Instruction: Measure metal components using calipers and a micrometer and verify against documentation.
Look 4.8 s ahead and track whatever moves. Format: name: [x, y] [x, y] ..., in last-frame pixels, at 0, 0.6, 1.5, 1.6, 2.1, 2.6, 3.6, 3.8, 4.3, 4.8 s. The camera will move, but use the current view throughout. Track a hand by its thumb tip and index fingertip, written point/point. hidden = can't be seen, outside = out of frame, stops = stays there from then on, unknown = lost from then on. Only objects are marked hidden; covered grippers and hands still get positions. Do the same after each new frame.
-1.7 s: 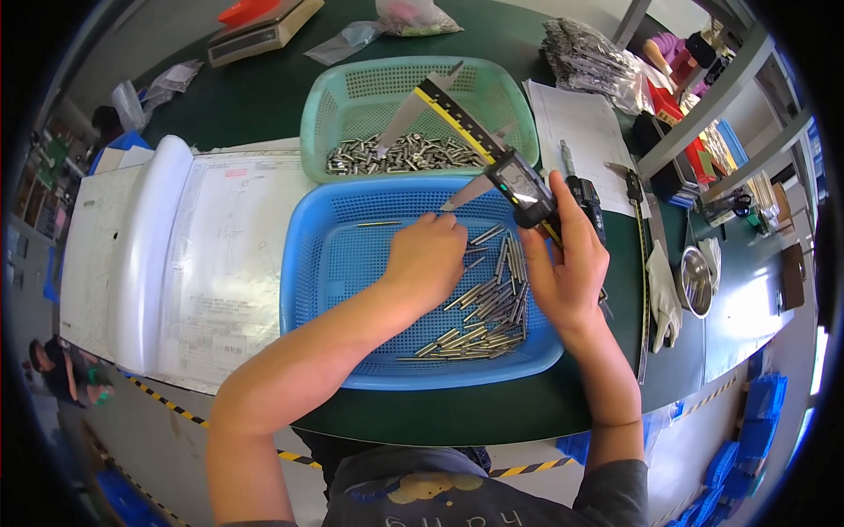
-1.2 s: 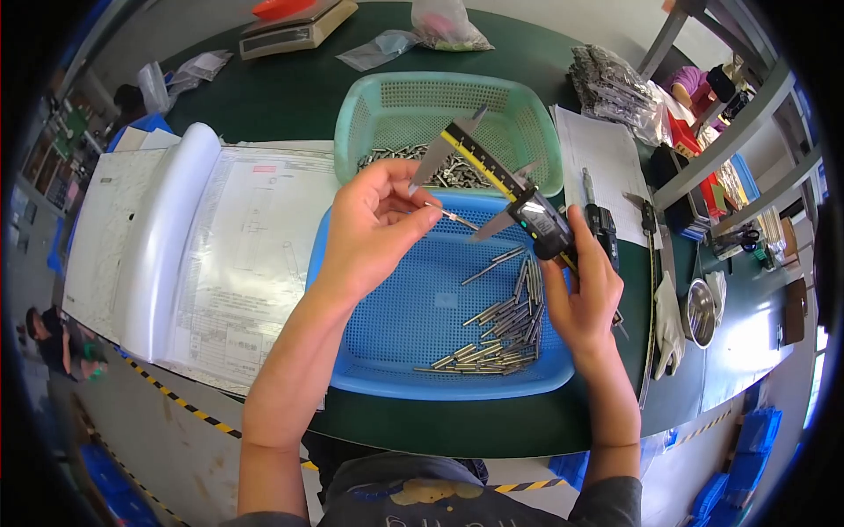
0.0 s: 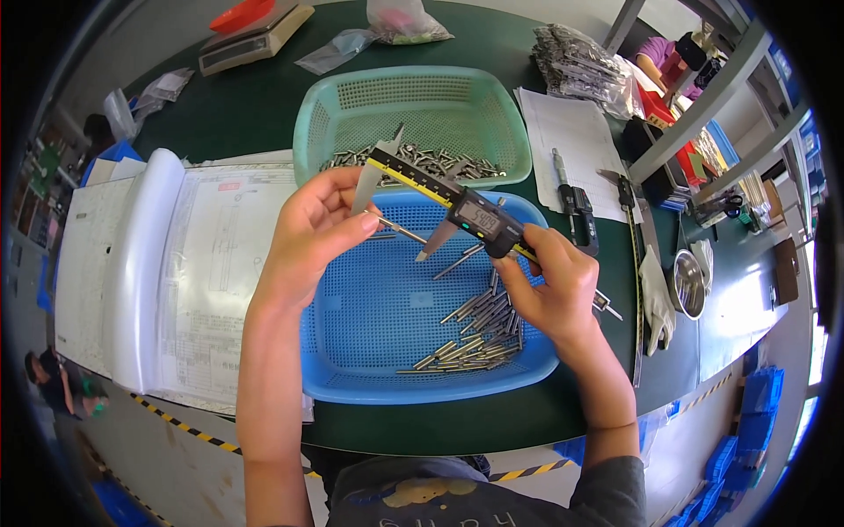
digital caliper: [477, 216] [501, 198] [498, 203] [500, 201] [495, 206] [487, 211] [511, 185] [495, 196] [491, 201] [508, 198]
steel pin: [401, 231] hidden hidden hidden [389, 244] [389, 244] [389, 244] hidden hidden hidden
steel pin: [451, 267] [451, 267] [447, 258] [425, 235] [401, 222] [399, 221] hidden hidden hidden hidden
steel pin: hidden hidden hidden hidden hidden hidden hidden hidden [457, 288] [443, 264]
left hand: [376, 217]/[374, 178] [407, 256]/[411, 247] [424, 260]/[423, 254] [411, 240]/[408, 234] [390, 209]/[382, 154] [382, 208]/[371, 160] [375, 222]/[369, 194] [406, 257]/[404, 239] [430, 301]/[428, 291] [440, 273]/[441, 268]
right hand: [497, 261]/[520, 233] [521, 242]/[545, 187] [515, 245]/[538, 189] [516, 244]/[541, 188] [516, 247]/[536, 194] [511, 250]/[530, 197] [515, 239]/[548, 182] [515, 241]/[545, 184] [509, 246]/[536, 190] [525, 240]/[541, 192]

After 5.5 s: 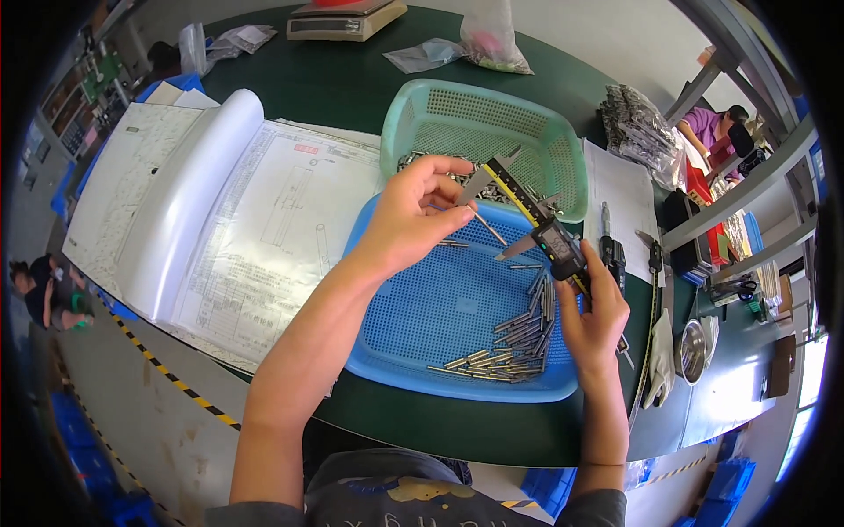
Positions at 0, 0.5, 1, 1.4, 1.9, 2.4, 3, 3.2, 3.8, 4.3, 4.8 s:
digital caliper: [553, 241] [548, 241] [539, 241] [571, 227] [561, 235] [573, 234] [554, 241] [550, 241] [544, 241] [559, 234] [563, 236]
steel pin: hidden hidden hidden hidden hidden hidden [510, 322] [510, 322] [510, 322] [510, 322] [505, 290]
left hand: [474, 212]/[471, 171] [465, 212]/[462, 173] [459, 214]/[459, 180] [451, 231]/[458, 211] [494, 328]/[489, 320] [473, 234]/[476, 223] [469, 218]/[467, 208] [466, 219]/[463, 211] [467, 214]/[464, 215] [459, 246]/[463, 235] [490, 300]/[489, 297]
right hand: [562, 280]/[588, 240] [554, 282]/[576, 266] [546, 283]/[570, 262] [569, 271]/[602, 233] [569, 273]/[592, 235] [575, 275]/[598, 239] [562, 282]/[584, 243] [556, 281]/[577, 258] [549, 282]/[574, 267] [563, 275]/[590, 238] [570, 275]/[589, 241]

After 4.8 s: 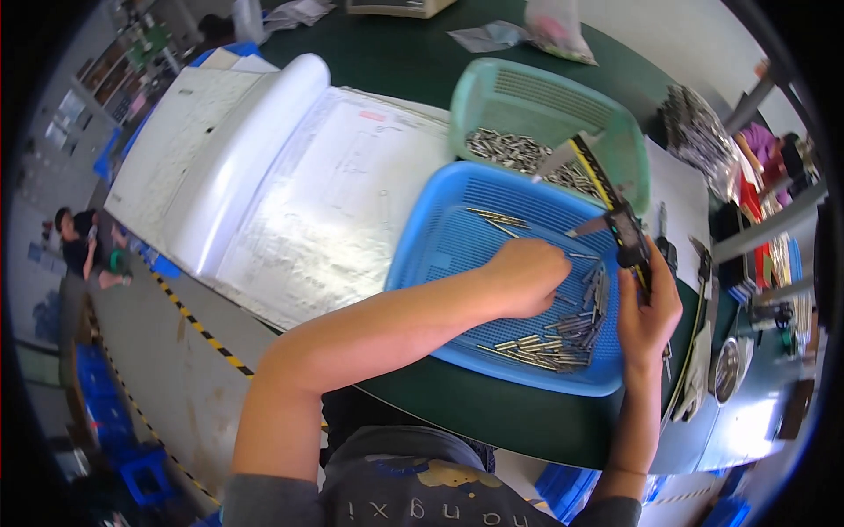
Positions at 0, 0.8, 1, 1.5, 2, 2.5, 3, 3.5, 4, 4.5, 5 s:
digital caliper: [624, 229] [620, 231] [617, 230] [612, 232] [631, 226] [637, 225] [634, 226] [630, 226] [643, 229] [634, 232] [625, 231]
steel pin: [565, 277] [562, 208] [558, 208] [559, 215] [547, 216] [536, 231] [527, 244] stops
steel pin: hidden hidden hidden hidden hidden hidden hidden hidden [568, 228] [575, 209] [568, 208]
left hand: [545, 286]/[545, 283] [545, 186]/[537, 150] [540, 183]/[531, 148] [546, 188]/[541, 167] [541, 196]/[539, 180] [547, 289]/[551, 276] [533, 325]/[536, 311] [527, 335]/[535, 318] [568, 214]/[567, 203] [565, 184]/[562, 187] [551, 183]/[551, 182]
right hand: [627, 270]/[649, 237] [623, 271]/[647, 237] [619, 271]/[642, 248] [611, 272]/[634, 263] [631, 269]/[654, 236] [637, 268]/[657, 239] [636, 268]/[655, 239] [631, 268]/[652, 239] [639, 272]/[660, 244] [632, 272]/[651, 242] [624, 271]/[648, 245]

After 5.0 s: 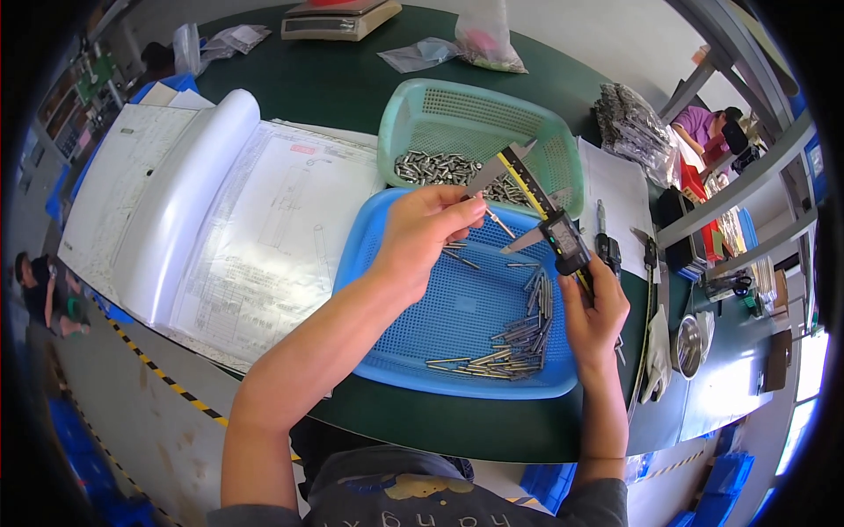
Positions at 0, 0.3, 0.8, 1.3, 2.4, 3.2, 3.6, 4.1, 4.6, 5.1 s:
digital caliper: [561, 236] [561, 236] [550, 238] [555, 234] [532, 264] [515, 272] [531, 264] [531, 269] [532, 282] [503, 349]
steel pin: [500, 223] [497, 225] [484, 220] [489, 216] [479, 221] [462, 223] [450, 208] [430, 219] [456, 248] [514, 288]
left hand: [480, 201]/[480, 199] [478, 203]/[480, 199] [444, 189]/[484, 204] [472, 203]/[482, 201] [480, 201]/[482, 210] [460, 206]/[462, 215] [446, 196]/[468, 192] [423, 210]/[459, 201] [446, 218]/[488, 239] [505, 225]/[548, 278]
right hand: [564, 275]/[586, 246] [562, 275]/[583, 262] [551, 279]/[577, 264] [555, 276]/[578, 254] [548, 294]/[565, 265] [523, 297]/[562, 286] [538, 295]/[569, 283] [539, 301]/[567, 286] [535, 311]/[568, 292] [532, 298]/[545, 290]

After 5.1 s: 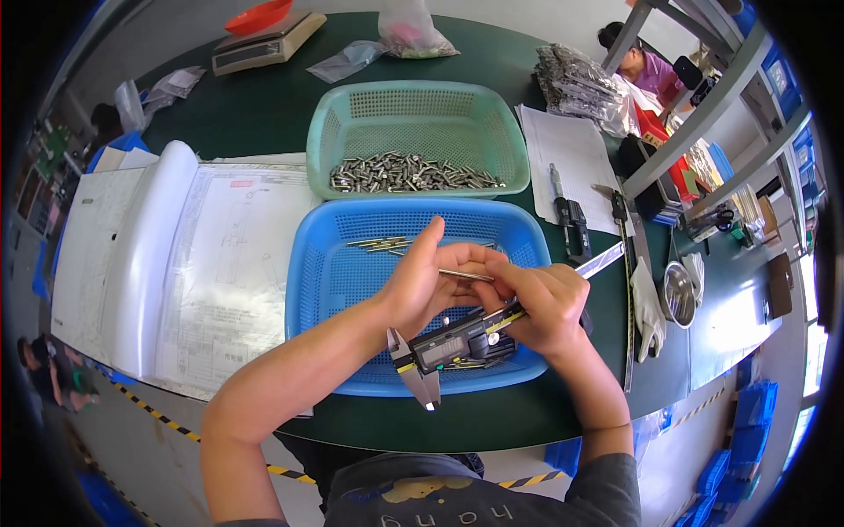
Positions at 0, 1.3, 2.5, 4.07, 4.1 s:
digital caliper: [464, 340] [467, 310] [472, 303] [480, 239] [479, 239]
steel pin: [466, 275] [388, 249] [406, 265] hidden hidden
left hand: [442, 214]/[502, 257] [336, 237]/[403, 231] [346, 249]/[427, 243] [400, 267]/[390, 244] [404, 274]/[399, 250]
right hand: [485, 281]/[496, 271] [461, 332]/[530, 298] [470, 323]/[525, 300] [490, 276]/[524, 251] [489, 276]/[524, 251]

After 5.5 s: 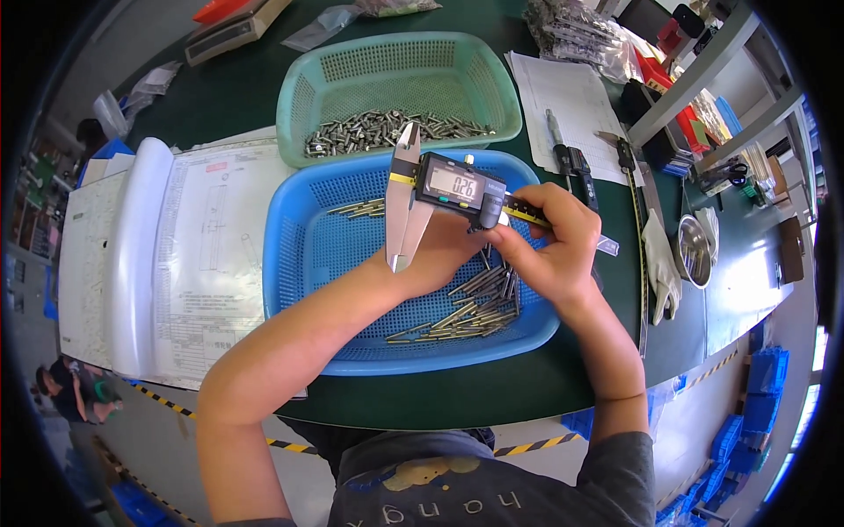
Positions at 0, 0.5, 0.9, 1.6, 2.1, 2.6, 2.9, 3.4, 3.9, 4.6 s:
digital caliper: [467, 188] [468, 200] [438, 242] [441, 249] [437, 240] [437, 238] [437, 238] [437, 243] [432, 245] [444, 210]
steel pin: hidden hidden [367, 189] [372, 186] [377, 197] [377, 196] [375, 195] [370, 202] [369, 203] [337, 229]
left hand: [489, 228]/[484, 221] [403, 208]/[408, 200] [347, 187]/[351, 181] [354, 194]/[359, 185] [354, 195]/[359, 186] [354, 196]/[359, 186] [354, 197]/[358, 185] [356, 203]/[355, 182] [351, 205]/[347, 194] [448, 293]/[448, 285]
right hand: [480, 232]/[515, 200] [479, 240]/[513, 207] [463, 265]/[492, 229] [465, 274]/[495, 233] [466, 262]/[491, 227] [466, 259]/[492, 226] [467, 259]/[490, 225] [475, 260]/[490, 228] [465, 263]/[486, 229] [469, 245]/[502, 212]

